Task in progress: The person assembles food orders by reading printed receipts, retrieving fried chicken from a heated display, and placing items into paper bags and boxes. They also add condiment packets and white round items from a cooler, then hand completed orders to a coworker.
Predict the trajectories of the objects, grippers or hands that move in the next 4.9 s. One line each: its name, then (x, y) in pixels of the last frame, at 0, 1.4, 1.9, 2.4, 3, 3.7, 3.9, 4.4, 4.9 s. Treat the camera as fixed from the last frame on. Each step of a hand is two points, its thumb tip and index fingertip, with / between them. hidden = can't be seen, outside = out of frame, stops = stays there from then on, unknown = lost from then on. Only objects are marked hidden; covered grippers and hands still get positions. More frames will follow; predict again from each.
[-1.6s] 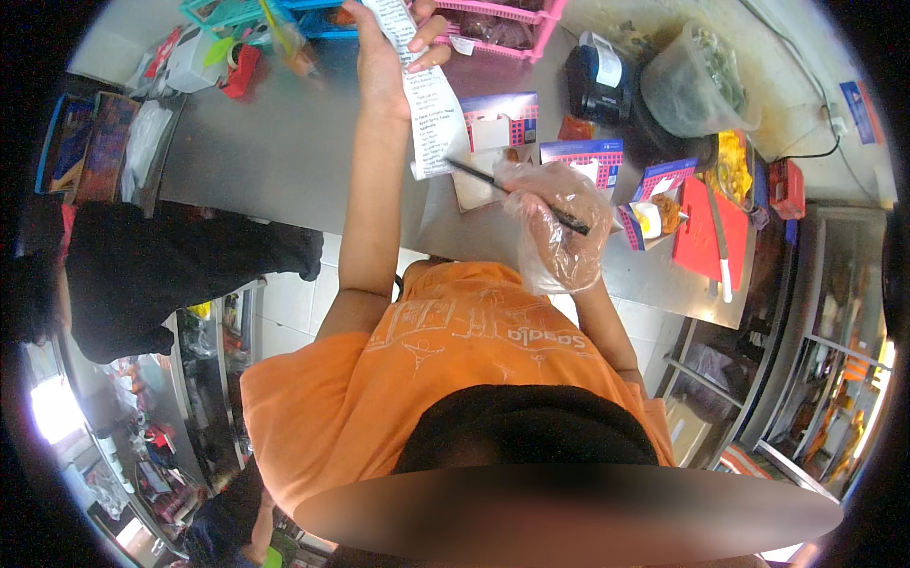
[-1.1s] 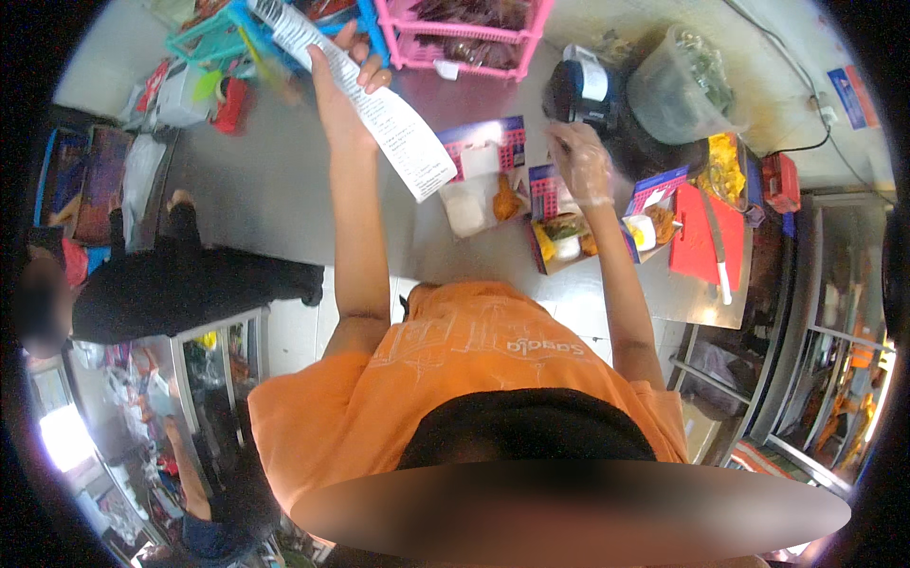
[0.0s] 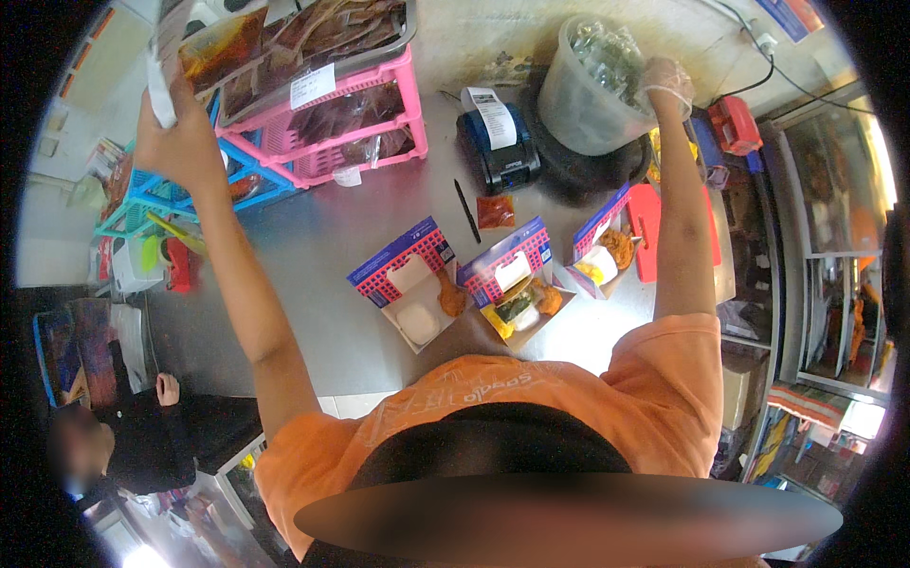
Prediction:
checkered fried chicken box: (414, 288) (426, 271) (369, 302) (381, 308) (367, 310) (363, 306) (363, 309) (346, 325) (346, 325)
long printed receipt: (165, 60) (358, 269) (319, 265) (358, 370) (418, 364) (385, 362) (386, 363) (343, 358) (470, 256)
left hand: (185, 72)/(172, 68) (368, 270)/(364, 269) (330, 299)/(307, 275) (351, 363)/(350, 336) (401, 379)/(403, 364) (393, 344)/(386, 323) (391, 355)/(384, 342) (364, 359)/(355, 353) (483, 272)/(463, 234)
right hand: (651, 64)/(656, 65) (473, 243)/(476, 211) (373, 269)/(349, 253) (432, 321)/(406, 313) (409, 321)/(340, 298) (404, 322)/(337, 295) (403, 327)/(341, 301) (394, 301)/(366, 283) (535, 245)/(511, 229)

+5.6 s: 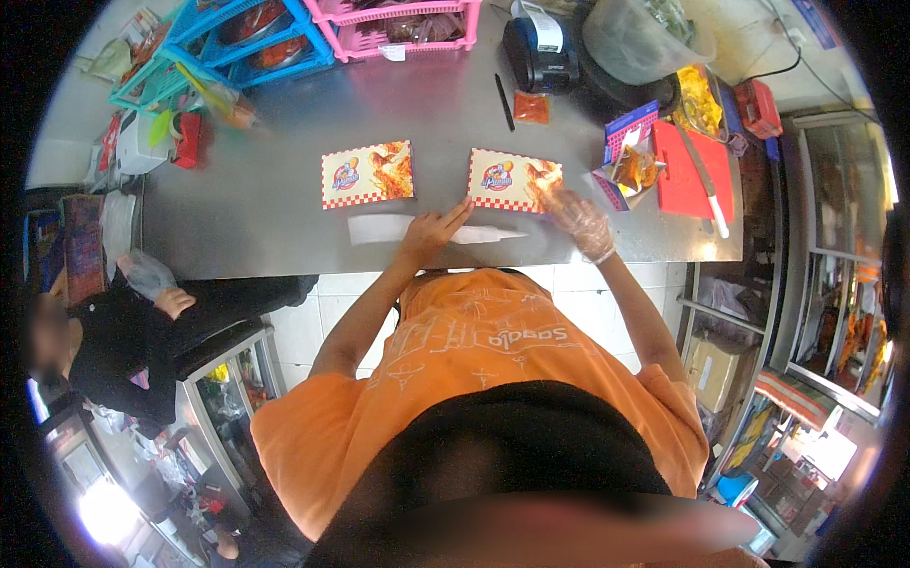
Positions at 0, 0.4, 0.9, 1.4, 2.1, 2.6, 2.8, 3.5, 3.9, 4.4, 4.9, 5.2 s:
checkered fried chicken box: (515, 182) (509, 169) (506, 165) (506, 162) (499, 162) (443, 136) (363, 150) stops
checkered fried chicken box: (628, 159) (628, 159) (628, 159) (628, 159) (628, 159) (628, 159) (628, 159) (629, 151) (553, 151) (550, 165) (542, 173) (535, 169)
long printed receipt: (432, 230) (445, 222) (458, 232) (457, 227) (444, 218) (363, 221) (359, 221) (362, 229) stops
short printed receipt: hidden hidden hidden hidden hidden hidden hidden (313, 199) (471, 118) (516, 99) (505, 169) (492, 197)
left hand: (448, 223)/(470, 199) (465, 221)/(485, 201) (480, 224)/(495, 195) (483, 218)/(500, 193) (441, 232)/(437, 207) (378, 228)/(376, 226) (353, 206)/(357, 218) (336, 211)/(332, 195) (486, 138)/(480, 125) (517, 123)/(504, 88) (477, 166)/(498, 140) (466, 206)/(482, 180)
right hand: (566, 218)/(551, 192) (530, 206)/(501, 154) (522, 193)/(488, 147) (518, 200)/(492, 143) (506, 188)/(490, 143) (438, 148)/(430, 99) (374, 188)/(355, 128) (592, 174)/(602, 169) (516, 163)/(527, 153) (556, 112)/(538, 87) (588, 176)/(577, 153) (563, 209)/(551, 176)

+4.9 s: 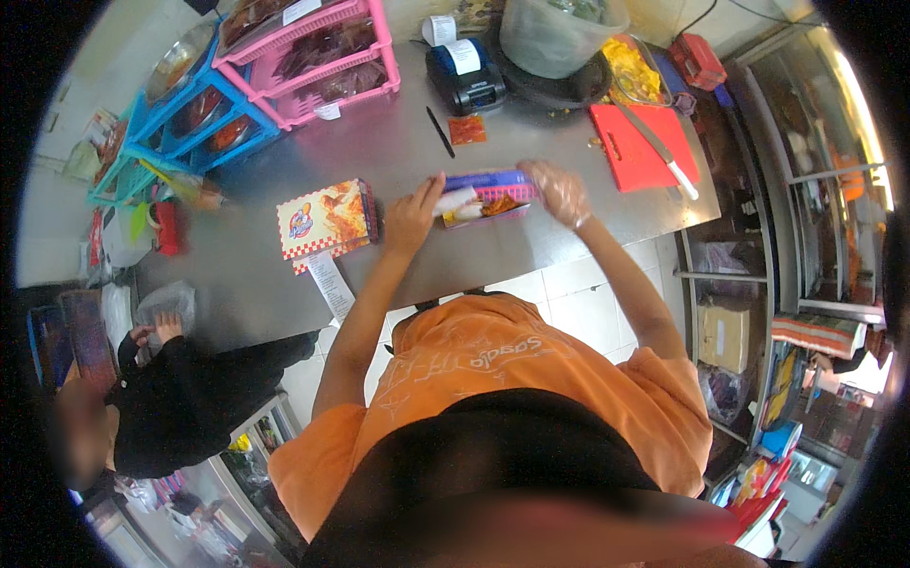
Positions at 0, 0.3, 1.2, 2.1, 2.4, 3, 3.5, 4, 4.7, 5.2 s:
checkered fried chicken box: (486, 196) (481, 194) (471, 196) (457, 198) (453, 203) (447, 201) (445, 199) (446, 195) (457, 201) (454, 202)
short printed receipt: (454, 202) (452, 231) hidden (416, 266) (424, 259) (457, 244) (463, 242) (459, 244) (431, 209) (433, 207)
left hand: (428, 205)/(439, 176) (430, 245)/(438, 217) (457, 246)/(477, 220) (414, 274)/(412, 272) (429, 266)/(427, 266) (445, 251)/(460, 226) (449, 250)/(463, 228) (446, 251)/(461, 224) (451, 217)/(426, 210) (451, 216)/(428, 210)
right hand: (538, 186)/(520, 166) (523, 224)/(501, 196) (495, 222)/(452, 177) (473, 224)/(446, 182) (476, 229)/(445, 174) (474, 227)/(443, 169) (477, 228)/(442, 170) (479, 227)/(440, 167) (461, 178)/(464, 167) (482, 219)/(476, 170)

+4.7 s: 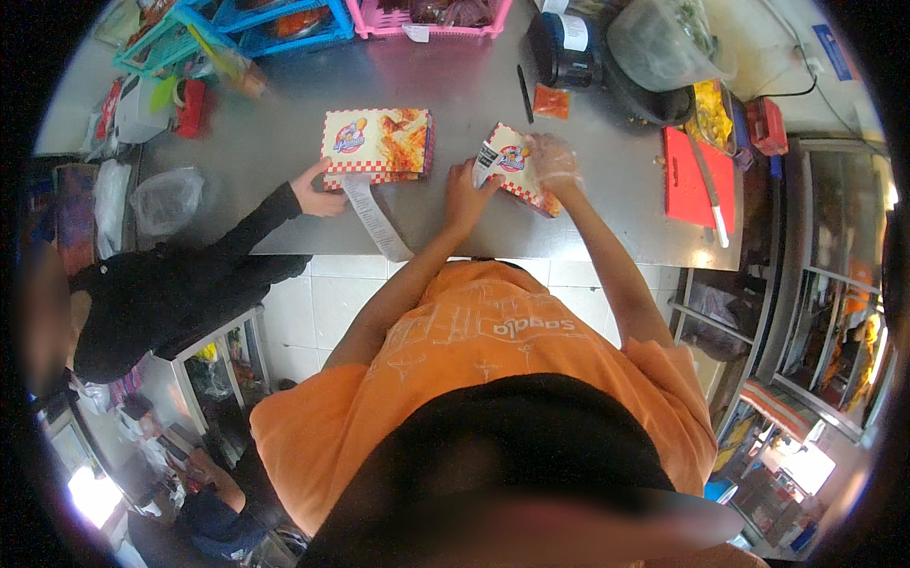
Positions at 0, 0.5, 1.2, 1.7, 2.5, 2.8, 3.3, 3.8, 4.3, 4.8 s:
checkered fried chicken box: (522, 168) (523, 169) (378, 138) (316, 133) (150, 224) stops
short printed receipt: (485, 165) (486, 164) (328, 124) (344, 130) (402, 149) (407, 152) (308, 66) (292, 104) (371, 116) (437, 154)
long printed receipt strip: (570, 27) (570, 27) (570, 27) (570, 27) (590, 28) (502, 116) (449, 146) (439, 133) (415, 126) (487, 163)
left hand: (503, 180)/(479, 164) (503, 179)/(480, 165) (369, 126)/(360, 131) (336, 149)/(317, 134) (419, 161)/(409, 152) (433, 152)/(434, 148) (381, 50)/(370, 40) (359, 70)/(351, 53) (448, 120)/(437, 109) (444, 147)/(452, 138)
right hand: (524, 145)/(529, 135) (533, 192)/(543, 143) (442, 162)/(434, 97) (361, 162)/(347, 110) (599, 39)/(598, 40) (500, 127)/(506, 130) (537, 249)/(531, 226) (489, 143)/(485, 146) (471, 192)/(477, 176) (481, 116)/(480, 120)

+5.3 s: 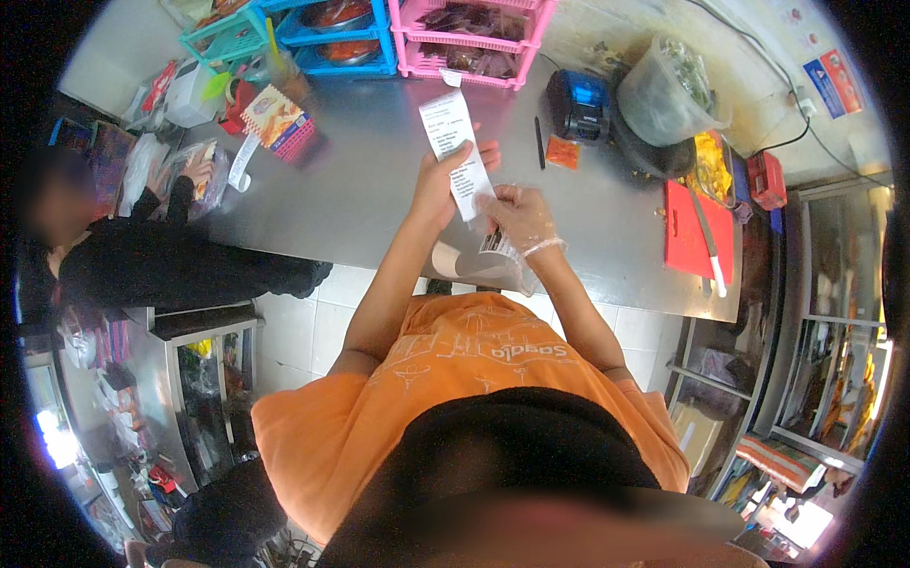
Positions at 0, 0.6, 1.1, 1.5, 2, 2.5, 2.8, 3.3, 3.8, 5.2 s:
short printed receipt: (455, 156) (460, 125) (454, 107) (462, 181) (517, 188) (559, 195) (659, 270) (757, 342) (773, 366) hidden
long printed receipt strip: (461, 159) (513, 168) (486, 106) (529, 159) (465, 150) (615, 205) (722, 313) (764, 382) (782, 391) (851, 409)
left hand: (466, 140)/(472, 126) (516, 145)/(508, 135) (509, 137)/(499, 131) (496, 200)/(494, 190) (482, 190)/(481, 178) (575, 227)/(567, 216) (658, 285)/(660, 281) (757, 355)/(756, 352) (773, 377)/(771, 378) (851, 414)/(855, 415)
right hand: (488, 196)/(488, 202) (522, 179)/(525, 173) (516, 188)/(519, 184) (560, 114)/(562, 113) (512, 127)/(516, 124) (591, 229)/(602, 216) (691, 314)/(701, 299) (745, 383)/(746, 385) (771, 408)/(770, 412) unknown

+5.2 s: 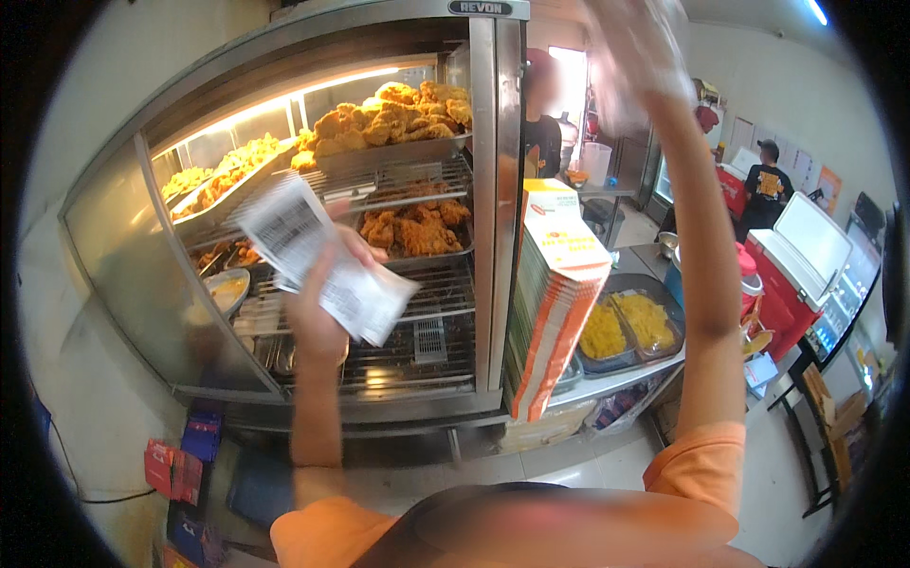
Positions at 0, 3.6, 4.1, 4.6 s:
long printed receipt strip: (327, 258) (538, 108) (456, 87) (340, 29)
clear plastic container: hidden hidden (518, 34) outside
left hand: (333, 251)/(344, 205) (597, 69)/(554, 20) (515, 20)/outside outside

